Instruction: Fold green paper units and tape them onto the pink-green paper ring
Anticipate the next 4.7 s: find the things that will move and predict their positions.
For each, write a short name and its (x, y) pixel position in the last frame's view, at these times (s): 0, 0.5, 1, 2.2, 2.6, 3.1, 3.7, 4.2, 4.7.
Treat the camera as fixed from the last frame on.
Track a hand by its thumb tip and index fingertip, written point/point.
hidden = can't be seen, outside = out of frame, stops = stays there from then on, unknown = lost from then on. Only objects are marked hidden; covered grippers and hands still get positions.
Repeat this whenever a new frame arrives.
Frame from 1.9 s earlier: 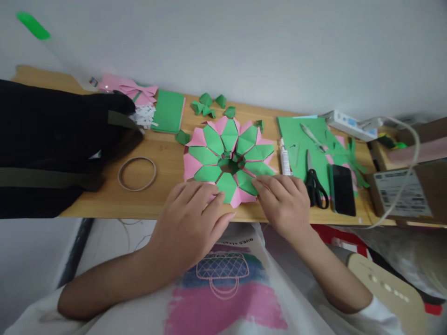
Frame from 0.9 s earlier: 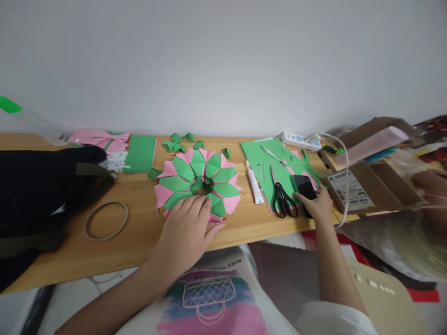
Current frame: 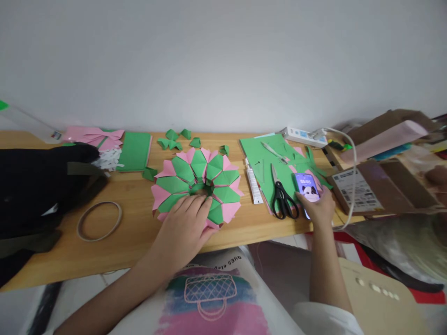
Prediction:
pink and green paper ring: (198, 185) (198, 188) (201, 189) (203, 190) (201, 190) (200, 192) (200, 192) (201, 192) (203, 194)
left hand: (211, 222)/(212, 202) (215, 226)/(212, 201) (199, 242)/(197, 215) (220, 220)/(218, 210) (205, 216)/(204, 208) (141, 217)/(153, 206) (141, 225)/(156, 211) (145, 217)/(153, 203) (169, 204)/(160, 176)
right hand: (296, 191)/(319, 185) (296, 191)/(319, 186) (240, 225)/(230, 209) (228, 214)/(222, 208) (224, 216)/(217, 217) (217, 220)/(212, 217) (216, 222)/(208, 213) (226, 217)/(211, 205) (220, 145)/(221, 142)

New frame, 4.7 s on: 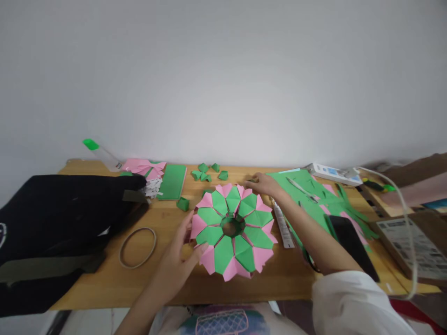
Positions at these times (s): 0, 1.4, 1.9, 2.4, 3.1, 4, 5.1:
pink and green paper ring: (233, 230) (236, 206) (236, 206) (236, 206) (236, 206) (234, 207) (236, 216)
folded green paper unit: (251, 180) (236, 217) (216, 219) (224, 233) (239, 241) (309, 237) (295, 263)
left hand: (204, 239)/(196, 209) (235, 227)/(234, 213) (214, 224)/(214, 210) (222, 235)/(228, 233) (228, 242)/(235, 232) (248, 251)/(243, 231) (217, 240)/(237, 242)

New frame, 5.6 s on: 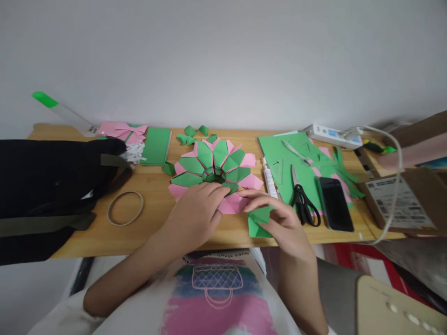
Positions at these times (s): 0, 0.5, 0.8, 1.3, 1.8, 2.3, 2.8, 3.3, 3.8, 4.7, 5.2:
folded green paper unit: (260, 221) (276, 203) (269, 200) (239, 207) (232, 210) (232, 199) (230, 205) (232, 203) (226, 188) (244, 200) (270, 201)
left hand: (218, 206)/(231, 193) (208, 198)/(227, 198) (196, 202)/(219, 198) (230, 203)/(237, 203) (223, 201)/(227, 204) (219, 204)/(225, 199) (222, 194)/(219, 214) (226, 202)/(224, 203) (220, 190)/(214, 192) (241, 221)/(244, 212) (239, 224)/(247, 228)
right hand: (253, 217)/(248, 215) (274, 197)/(270, 192) (266, 193)/(262, 180) (251, 198)/(242, 189) (249, 205)/(245, 192) (247, 209)/(244, 187) (247, 205)/(245, 207) (248, 203)/(246, 202) (246, 204)/(249, 189) (244, 209)/(246, 188) (266, 206)/(270, 198)

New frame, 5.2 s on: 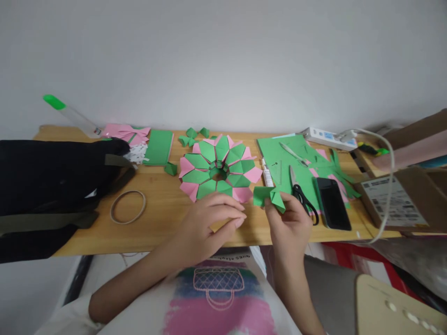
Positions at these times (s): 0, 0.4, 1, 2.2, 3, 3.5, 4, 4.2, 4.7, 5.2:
pink and green paper ring: (219, 171) (220, 170) (223, 166) (221, 166) (219, 167) (222, 172) (223, 164) (222, 160) (222, 157) (225, 163)
folded green paper unit: (269, 197) (275, 200) (275, 198) (243, 213) (262, 201) stops
left hand: (240, 218)/(247, 222) (234, 204)/(237, 200) (236, 184)/(240, 183) (231, 172)/(234, 175) (182, 187)/(187, 184) (204, 213)/(208, 205) (207, 190)/(209, 195) (211, 168)/(213, 173) (218, 185)/(227, 178) (220, 190)/(229, 184)
right hand: (266, 203)/(269, 195) (269, 198)/(277, 197) (265, 194)/(258, 192) (238, 210)/(238, 208) (232, 203)/(230, 194) (235, 195)/(243, 184) (239, 177)/(239, 188) (233, 171)/(236, 185) (237, 173)/(240, 187) (241, 180)/(245, 196)

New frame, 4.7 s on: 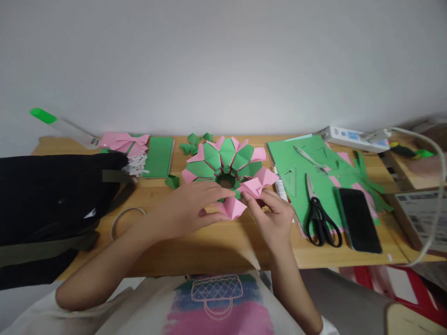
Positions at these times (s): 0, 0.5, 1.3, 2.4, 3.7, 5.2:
pink and green paper ring: (228, 178) (231, 184) (233, 195) (234, 195) (229, 192) (229, 197)
left hand: (224, 211)/(234, 200) (227, 216)/(237, 206) (231, 228)/(238, 218) (234, 225)/(240, 210) (234, 218)/(239, 205) (225, 227)/(237, 221)
right hand: (246, 194)/(250, 210) (251, 204)/(256, 223) (247, 229)/(246, 224) (232, 225)/(230, 241) (257, 217)/(249, 220) (256, 207)/(254, 208)

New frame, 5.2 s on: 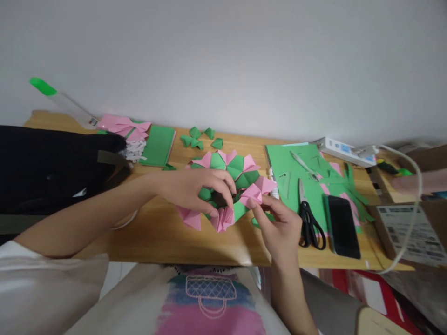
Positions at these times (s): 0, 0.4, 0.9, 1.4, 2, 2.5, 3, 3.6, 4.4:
pink and green paper ring: (225, 189) (220, 188) (219, 193) (219, 191) (219, 192) (220, 192) (218, 191) (215, 191) (222, 194)
folded green paper unit: (262, 221) (262, 221) (262, 221) (262, 221) (262, 221) (254, 223) (285, 225) (290, 231) (283, 228)
left hand: (219, 217)/(231, 212) (233, 207)/(221, 223) (232, 202)/(239, 196) (228, 198)/(227, 200) (230, 199)/(231, 202) (230, 200)/(230, 203) (230, 199)/(229, 203) (230, 199)/(231, 203) (238, 202)/(242, 212)
right hand: (250, 201)/(248, 203) (243, 205)/(243, 207) (240, 209)/(238, 211) (260, 218)/(264, 210) (276, 227)/(269, 217) (258, 217)/(259, 218) (273, 219)/(286, 210) (274, 220)/(277, 216) (268, 219)/(276, 218)

